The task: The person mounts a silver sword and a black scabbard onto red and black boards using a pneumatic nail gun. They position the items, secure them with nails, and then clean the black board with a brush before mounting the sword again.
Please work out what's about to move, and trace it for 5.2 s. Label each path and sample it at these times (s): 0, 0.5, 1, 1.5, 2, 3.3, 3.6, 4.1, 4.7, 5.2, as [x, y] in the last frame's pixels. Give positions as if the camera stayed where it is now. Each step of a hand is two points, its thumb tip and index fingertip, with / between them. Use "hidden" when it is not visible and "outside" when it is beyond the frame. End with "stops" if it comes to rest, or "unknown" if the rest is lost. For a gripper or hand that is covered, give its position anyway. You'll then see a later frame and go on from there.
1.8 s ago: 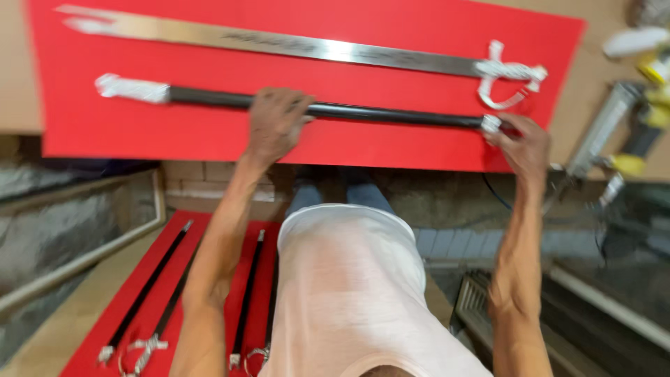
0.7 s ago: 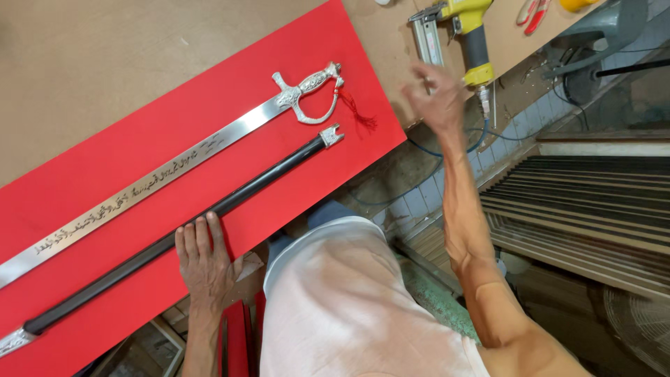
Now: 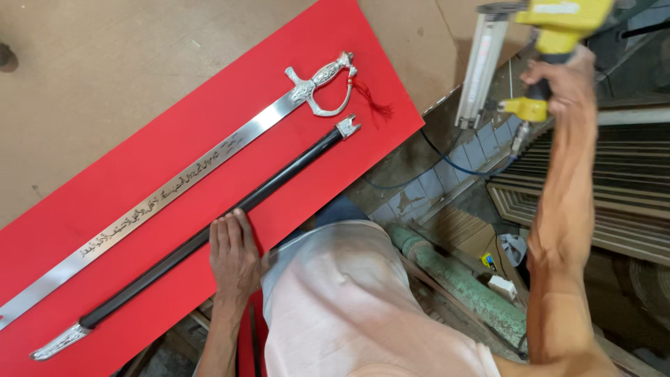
red board with silver sword: [188, 209] [188, 209] [193, 191] [221, 186] [233, 183] [225, 187] [214, 191] [216, 191] [227, 186] [229, 188]
black scabbard: [207, 236] [204, 231] [199, 219] [210, 207] [214, 204] [213, 206] stops
yellow pneumatic nail gun: [539, 52] [479, 193] [418, 183] [319, 211] [314, 217] [307, 232] [288, 249] [285, 252] [355, 184] [355, 184]
left hand: [270, 239]/[237, 211] [263, 236]/[233, 203] [235, 261]/[206, 198] [213, 275]/[195, 197] [231, 283]/[199, 199] [228, 279]/[206, 208] [235, 270]/[205, 203] [240, 272]/[209, 208] [197, 289]/[191, 201] [193, 298]/[187, 205]
right hand: [529, 71]/[540, 43] [485, 200]/[484, 176] [424, 196]/[420, 174] [332, 215]/[340, 219] [327, 210]/[333, 210] [318, 224]/[321, 221] [299, 239]/[294, 233] [295, 238]/[287, 230] [362, 187]/[359, 177] [362, 181]/[368, 184]

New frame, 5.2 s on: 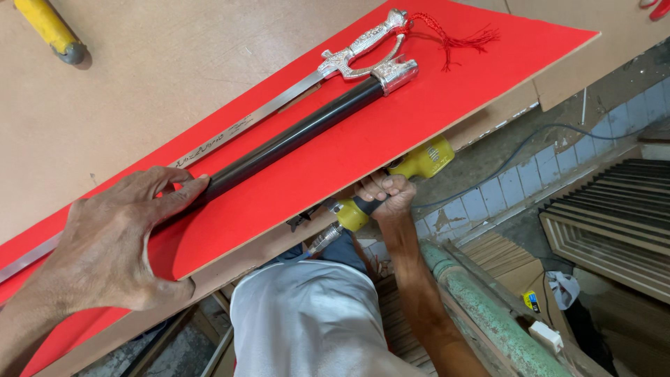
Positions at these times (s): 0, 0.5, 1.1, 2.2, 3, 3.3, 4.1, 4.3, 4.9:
red board with silver sword: [241, 173] [242, 173] [261, 165] [186, 229] [140, 218] [132, 206] [118, 198] [114, 198] [146, 206]
black scabbard: [209, 188] [209, 191] [268, 194] [191, 220] [162, 207] [155, 198] [125, 195] [116, 199] [148, 209]
yellow pneumatic nail gun: [382, 186] [384, 189] [505, 231] [300, 261] [275, 255] [276, 250] [241, 269] [237, 269] [261, 269]
left hand: [175, 288]/[187, 185] [184, 287]/[190, 184] [314, 231]/[291, 182] [124, 355]/[101, 268] [71, 370]/[62, 266] [59, 367]/[59, 257] [66, 346]/[51, 245] [69, 343]/[50, 244] [111, 346]/[86, 253]
right hand: [391, 184]/[398, 188] [392, 187]/[397, 189] [507, 242]/[510, 232] [306, 272]/[302, 251] [284, 253]/[291, 253] [288, 246]/[292, 244] [251, 261]/[262, 262] [246, 258]/[257, 259] [269, 272]/[279, 274]

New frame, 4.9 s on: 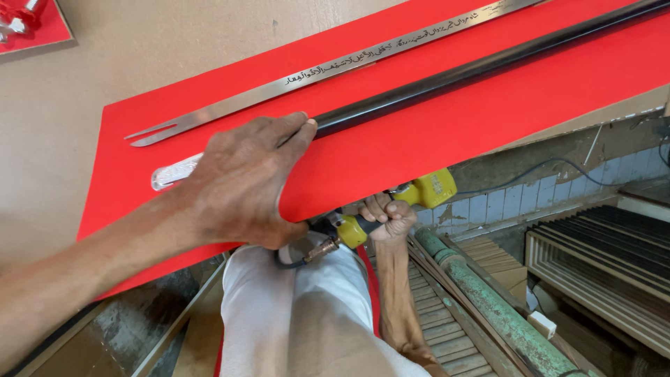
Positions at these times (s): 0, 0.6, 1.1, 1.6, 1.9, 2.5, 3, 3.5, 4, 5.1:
red board with silver sword: [393, 92] [412, 157] [412, 157] [402, 104] [397, 80] [410, 91] [405, 93] [405, 95] [350, 107] [350, 107]
black scabbard: [408, 94] [411, 160] [420, 154] [433, 144] [443, 136] [392, 142] [370, 124] [370, 123] [398, 141] [393, 131]
yellow pneumatic nail gun: [382, 204] [456, 309] [471, 302] [420, 276] [380, 257] [310, 238] [297, 236] [299, 244] [517, 271] outside
left hand: [294, 228]/[300, 122] [331, 244]/[328, 192] unknown
right hand: [392, 209]/[401, 214] [459, 323]/[470, 308] [466, 313]/[475, 293] [415, 292]/[419, 266] [377, 275]/[375, 251] [318, 249]/[311, 226] [309, 232]/[303, 222] [312, 239]/[322, 240] [515, 276]/[524, 261] outside

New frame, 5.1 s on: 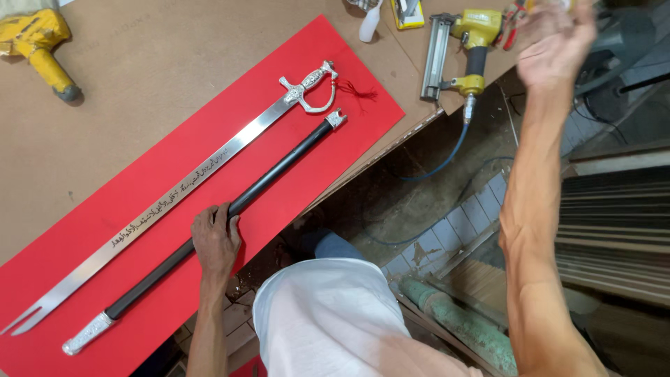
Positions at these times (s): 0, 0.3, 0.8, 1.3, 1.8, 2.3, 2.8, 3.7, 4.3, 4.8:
red board with silver sword: [194, 204] [194, 204] [194, 204] [206, 239] [273, 210] [423, 194] [490, 285] outside outside outside
black scabbard: [215, 225] [218, 236] [219, 237] [232, 257] [271, 254] [383, 285] [495, 316] outside outside outside
left hand: [237, 218]/[226, 203] [247, 223]/[232, 208] [224, 152]/[194, 134] [225, 154]/[191, 166] [227, 222]/[204, 239] [342, 219]/[341, 216] [403, 229]/[408, 217] [347, 296]/[357, 293] [281, 348]/[292, 341] [263, 352]/[275, 344]
right hand: outside [381, 79]/[388, 54] [364, 94]/[356, 82] [351, 92]/[353, 89] [388, 106]/[387, 105] [544, 184]/[550, 172] [550, 315]/[570, 334] outside outside outside

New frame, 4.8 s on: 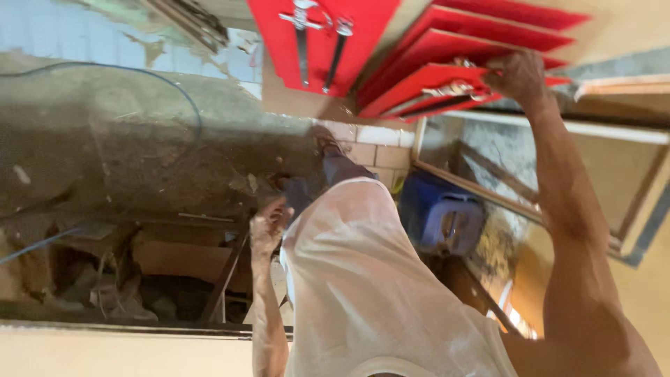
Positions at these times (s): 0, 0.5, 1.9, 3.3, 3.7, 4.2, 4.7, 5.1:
left hand: [291, 209]/[284, 199] [258, 206]/[245, 194] outside outside outside outside outside [190, 371]/[205, 365]
right hand: [478, 73]/[485, 69] [302, 97]/[281, 84] outside outside outside outside outside [26, 340]/[28, 349]

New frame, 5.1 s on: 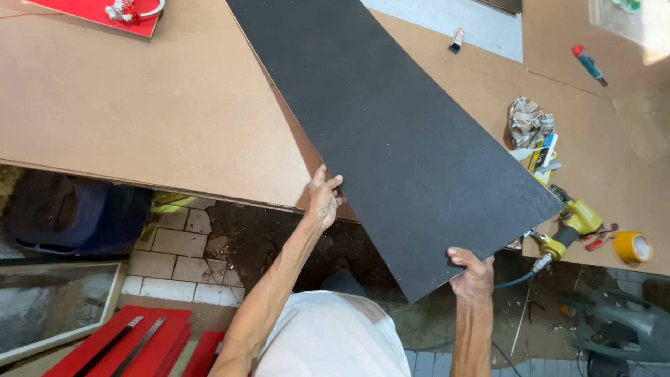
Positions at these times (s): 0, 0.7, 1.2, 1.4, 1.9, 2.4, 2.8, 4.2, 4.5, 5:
black board: [387, 131] [555, 220] [424, 194] [403, 196] [431, 190] [442, 238] [318, 192] [307, 141] stops
yellow brush: hidden hidden hidden hidden hidden hidden hidden [402, 94] [356, 183] [494, 122]
left hand: [344, 173]/[338, 159] [423, 175]/[410, 155] [345, 244]/[320, 228] [388, 244]/[360, 212] [386, 234]/[370, 216] [361, 246]/[364, 242] [306, 238]/[306, 250] [285, 201]/[281, 197] [286, 173]/[287, 164] [286, 174]/[289, 167]
right hand: [456, 254]/[459, 242] [493, 328]/[519, 316] [442, 291]/[448, 284] [432, 269]/[435, 266] [490, 322]/[495, 322] [576, 332]/[586, 321] [479, 203]/[479, 184] [449, 80]/[443, 74] [377, 165]/[377, 151] [467, 126]/[474, 124]

